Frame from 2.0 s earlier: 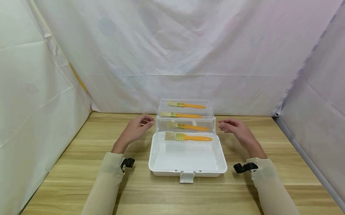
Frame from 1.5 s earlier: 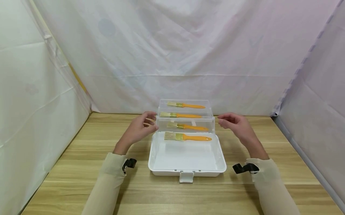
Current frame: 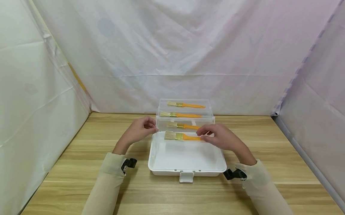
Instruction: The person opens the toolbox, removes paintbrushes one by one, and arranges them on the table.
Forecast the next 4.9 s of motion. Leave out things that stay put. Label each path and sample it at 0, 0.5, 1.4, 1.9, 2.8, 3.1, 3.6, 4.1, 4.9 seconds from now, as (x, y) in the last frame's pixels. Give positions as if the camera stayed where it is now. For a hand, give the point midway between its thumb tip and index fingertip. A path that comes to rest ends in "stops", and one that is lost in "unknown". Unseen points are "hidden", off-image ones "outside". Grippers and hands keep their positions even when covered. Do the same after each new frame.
wide orange-handled paintbrush: (188, 138) (188, 138) (191, 138) (193, 137) (200, 130) (204, 127) (208, 124) (211, 120) (218, 114)
right hand: (200, 137) (199, 140) (198, 141) (198, 140) (206, 133) (209, 130) (214, 126) (217, 124) (223, 119)

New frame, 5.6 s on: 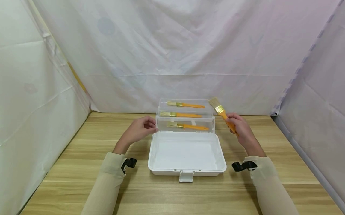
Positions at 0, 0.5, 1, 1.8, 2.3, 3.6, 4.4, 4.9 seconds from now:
wide orange-handled paintbrush: (224, 115) (226, 118) (226, 122) (225, 126) (224, 128) (224, 129) stops
right hand: (227, 118) (228, 121) (228, 125) (227, 130) (227, 132) stops

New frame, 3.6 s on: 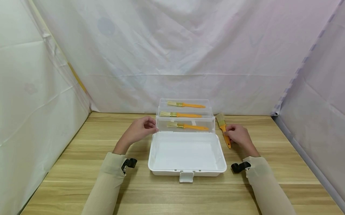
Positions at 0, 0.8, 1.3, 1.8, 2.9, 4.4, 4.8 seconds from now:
right hand: (227, 134) (228, 135) (228, 133) (227, 125) (215, 119) (197, 126) (193, 128)

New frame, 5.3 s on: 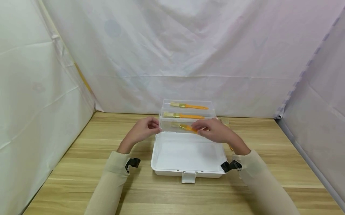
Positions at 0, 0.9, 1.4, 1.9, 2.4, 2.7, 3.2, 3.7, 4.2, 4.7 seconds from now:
narrow orange-handled paintbrush: (191, 129) (187, 136) (187, 138) (186, 137) (185, 133) (186, 133) (194, 129) (202, 125) (211, 123) (215, 121)
right hand: (196, 130) (192, 134) (191, 139) (190, 139) (189, 136) (191, 136) (199, 131) (206, 129) (213, 126) (219, 124)

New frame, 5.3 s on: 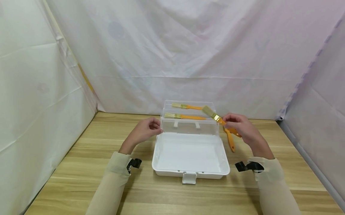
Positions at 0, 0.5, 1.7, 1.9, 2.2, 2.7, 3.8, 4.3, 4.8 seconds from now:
narrow orange-handled paintbrush: (222, 121) (223, 121) (232, 120) (234, 121) (235, 125) (240, 128) (241, 133) stops
right hand: (225, 124) (227, 123) (235, 124) (236, 125) (238, 128) (242, 131) (245, 136) stops

